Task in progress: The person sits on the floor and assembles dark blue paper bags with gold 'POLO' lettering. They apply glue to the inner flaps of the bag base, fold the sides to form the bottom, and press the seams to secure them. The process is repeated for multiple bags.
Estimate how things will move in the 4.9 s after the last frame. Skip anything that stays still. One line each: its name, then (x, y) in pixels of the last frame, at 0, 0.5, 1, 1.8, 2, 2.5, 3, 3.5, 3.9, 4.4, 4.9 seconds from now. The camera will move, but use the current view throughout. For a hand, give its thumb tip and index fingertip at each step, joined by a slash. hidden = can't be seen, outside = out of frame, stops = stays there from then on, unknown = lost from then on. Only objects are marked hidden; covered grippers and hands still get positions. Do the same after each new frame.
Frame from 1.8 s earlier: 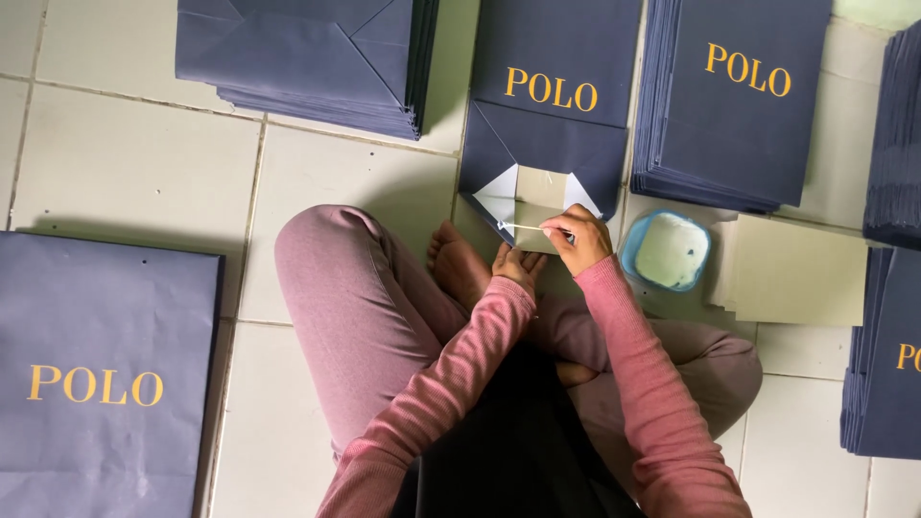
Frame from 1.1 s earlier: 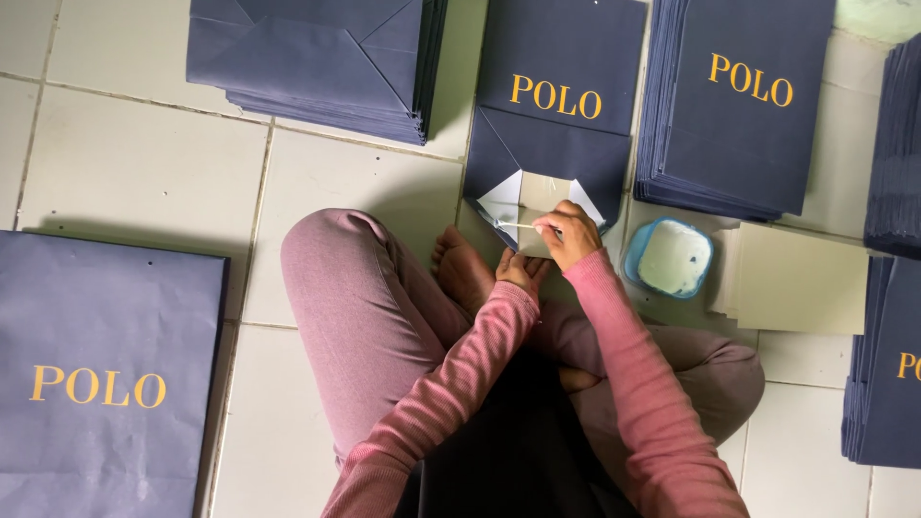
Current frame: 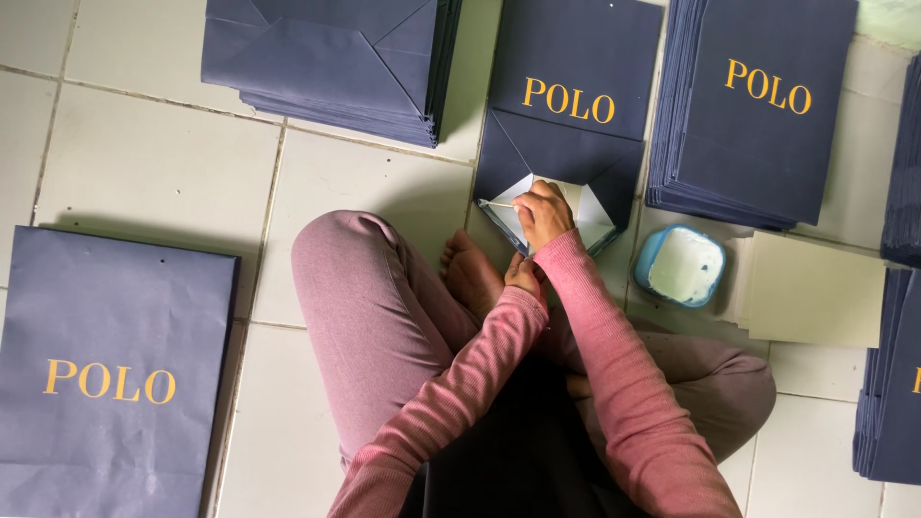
dark blue POLO paper bag: (567, 119) (567, 120) (565, 119) (567, 120) (567, 121) (565, 119) (566, 121) (568, 121) (569, 122) (569, 118) (578, 98)
thin glue stick: (508, 206) (522, 218) (506, 203) (547, 245) (551, 251) (533, 236) (535, 241) (549, 252) (552, 255) (667, 263) (717, 288)
left hand: (524, 262)/(523, 247) (527, 259)/(527, 245) (521, 261)/(523, 246) (527, 258)/(524, 244) (527, 256)/(522, 244) (524, 257)/(519, 242) (522, 259)/(519, 244) (528, 257)/(526, 240) (529, 260)/(525, 239) (531, 265)/(526, 234) (542, 223)/(547, 188)
right hand: (518, 207)/(515, 207) (531, 221)/(528, 221) (513, 205)/(509, 204) (559, 245)/(554, 246) (565, 250)/(560, 253) (545, 237)/(541, 241) (546, 238)/(542, 243) (560, 253)/(555, 256) (561, 254)/(558, 257) (687, 280)/(681, 273) (621, 251)/(620, 237)

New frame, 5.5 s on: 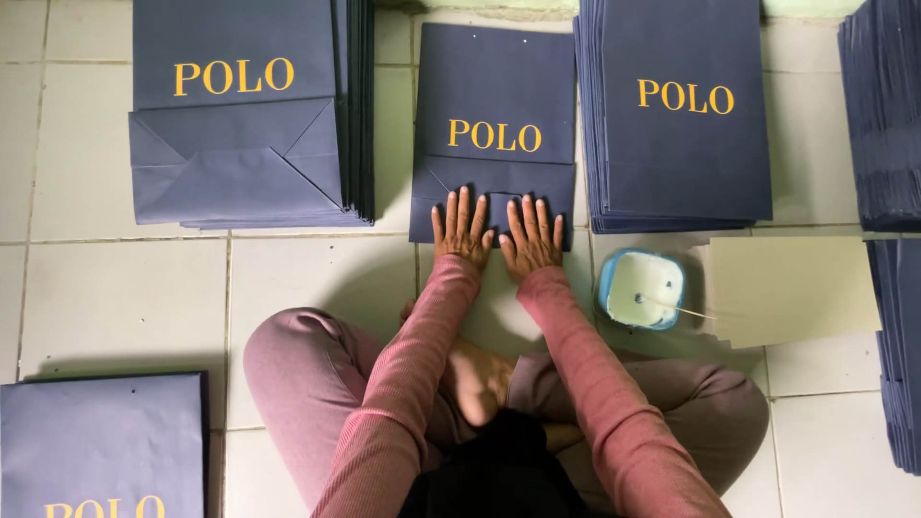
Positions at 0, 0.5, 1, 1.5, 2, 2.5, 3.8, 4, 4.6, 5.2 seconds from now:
dark blue POLO paper bag: (494, 137) (492, 137) (488, 140) (488, 162) (481, 152) (483, 154) (478, 153) (479, 156) (479, 152) (475, 167)
left hand: (493, 232)/(483, 198) (491, 236)/(483, 201) (463, 264)/(443, 225) (460, 272)/(442, 233) (506, 256)/(499, 222) (508, 261)/(504, 219) (486, 250)/(487, 215) (480, 252)/(473, 216) (434, 284)/(412, 260) (416, 250)/(405, 246)
right hand: (502, 238)/(510, 204) (500, 237)/(506, 203) (494, 241)/(505, 203) (482, 267)/(502, 227) (502, 269)/(505, 232) (521, 294)/(533, 261) (487, 249)/(501, 217) (487, 251)/(502, 218) (489, 245)/(506, 212) (509, 258)/(557, 221)

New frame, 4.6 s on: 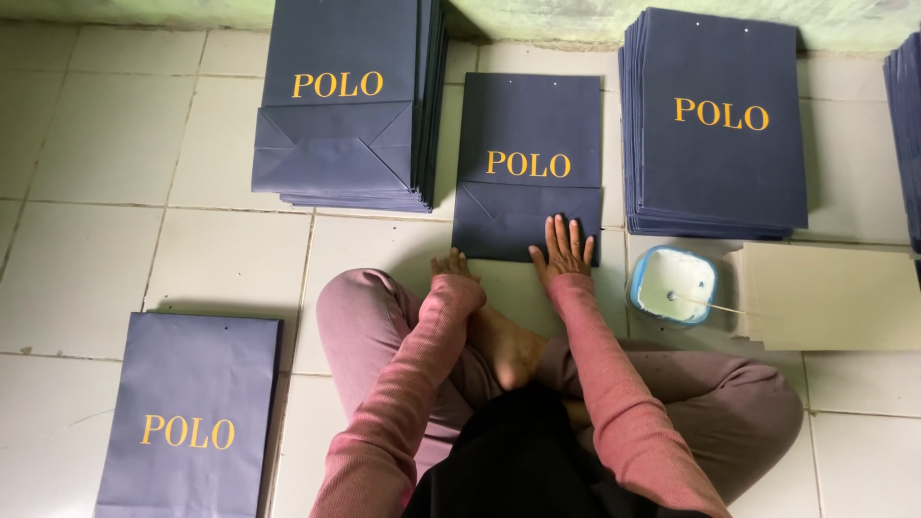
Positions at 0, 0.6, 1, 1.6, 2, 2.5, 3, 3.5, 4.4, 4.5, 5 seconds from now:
dark blue POLO paper bag: (528, 164) (523, 181) (523, 194) (336, 59) (316, 95) (302, 97) (309, 98) (307, 96) (309, 90) (311, 86) (320, 74)
left hand: (479, 280)/(460, 259) (465, 249)/(456, 247) (461, 247)/(454, 232) (298, 172)/(265, 156) (289, 175)/(257, 169) (332, 175)/(314, 146) (339, 180)/(318, 153) (373, 171)/(338, 152) (364, 162)/(331, 144) (359, 159)/(325, 137) (607, 171)/(592, 149)
right hand: (532, 246)/(549, 219) (550, 262)/(598, 230) (554, 261)/(585, 250) (442, 165)/(490, 133) (396, 165)/(432, 142) (369, 185)/(365, 153) (370, 189)/(367, 159) (380, 202)/(374, 169) (387, 221)/(386, 181) (390, 229)/(399, 189) (709, 195)/(751, 168)

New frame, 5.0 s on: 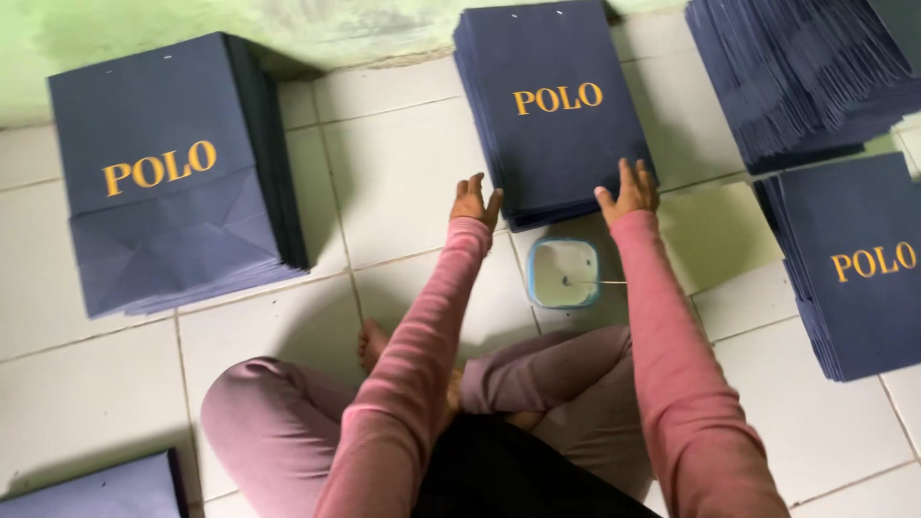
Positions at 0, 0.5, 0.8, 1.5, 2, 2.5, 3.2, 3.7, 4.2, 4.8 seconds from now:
dark blue POLO paper bag: (558, 101) (555, 107) (541, 83) (389, 210) (384, 210) (397, 217) (420, 229) (426, 226) (411, 226) (425, 215)
left hand: (501, 192)/(482, 175) (516, 211)/(496, 195) (474, 219)/(463, 198) (366, 277)/(355, 275) (399, 302)/(356, 266) (367, 287)/(346, 257) (367, 306)/(355, 267) (373, 319)/(365, 268) (360, 313)/(346, 266) (363, 301)/(355, 258)
right hand: (596, 190)/(622, 158) (626, 179)/(659, 167) (569, 143)/(600, 95) (445, 264)/(454, 253) (448, 280)/(437, 247) (434, 260)/(438, 199) (500, 244)/(477, 236) (495, 238)/(493, 217) (503, 260)/(474, 236) (651, 262)/(689, 219)

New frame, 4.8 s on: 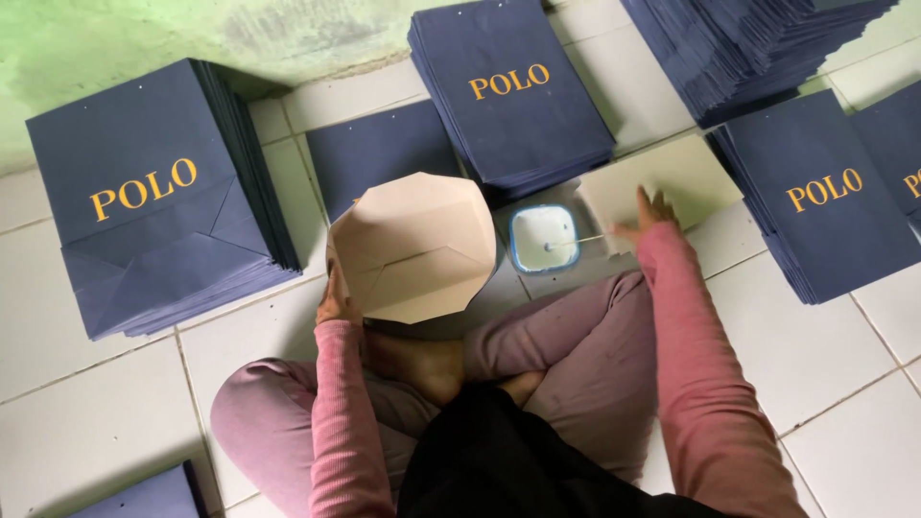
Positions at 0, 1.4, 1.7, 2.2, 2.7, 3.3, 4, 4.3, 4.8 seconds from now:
beige cardboard insert: (661, 189) (628, 126) (447, 260) (424, 258) (424, 257) (425, 256) (425, 258) stops
left hand: (347, 301)/(335, 260) (351, 299)/(344, 255) (358, 287)/(348, 254) (363, 291)/(351, 254) (366, 293)/(354, 254) (365, 306)/(354, 254) (361, 313)/(353, 255) (361, 315)/(354, 257) (382, 295)/(377, 247)
right hand: (611, 230)/(639, 188) (654, 176)/(652, 171) (511, 234)/(505, 246) (472, 236)/(465, 237) (421, 294)/(402, 260) (422, 293)/(402, 260) (426, 294)/(402, 263) stops

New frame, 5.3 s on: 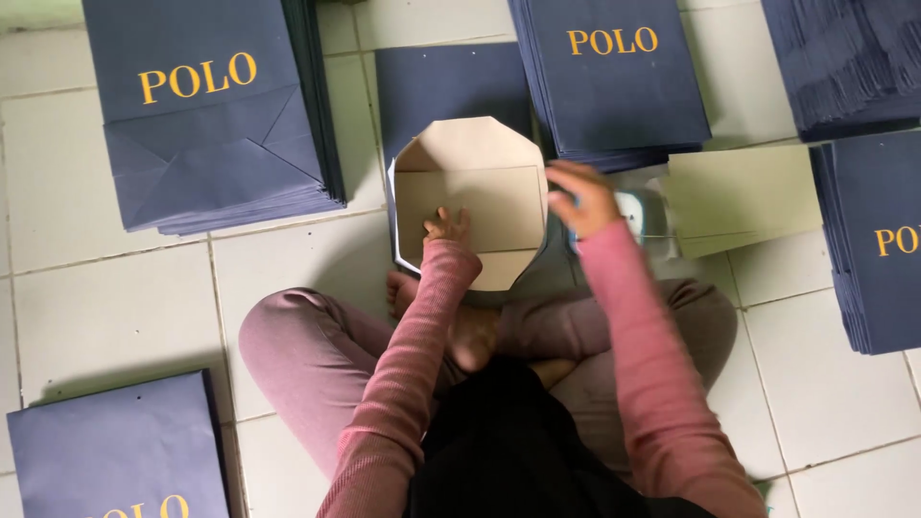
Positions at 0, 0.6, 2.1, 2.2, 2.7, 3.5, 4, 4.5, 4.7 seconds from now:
thin glue stick: (640, 236) (638, 224) (614, 262) (615, 261) (618, 264) (547, 207) (524, 178) (529, 220) (494, 211)
left hand: (470, 264)/(463, 213) (471, 250)/(466, 209) (476, 252)/(470, 213) (475, 252)/(470, 213) (476, 254)/(468, 212) (474, 254)/(467, 216) (464, 257)/(469, 219) (462, 258)/(467, 228) (464, 256)/(465, 233)
right hand: (547, 198)/(544, 174) (646, 232)/(647, 212) (610, 262)/(603, 259) (613, 261)/(606, 258) (621, 270)/(612, 265) (555, 206)/(552, 201) (532, 168)/(528, 169) (540, 218)/(531, 216) (501, 204)/(496, 203)

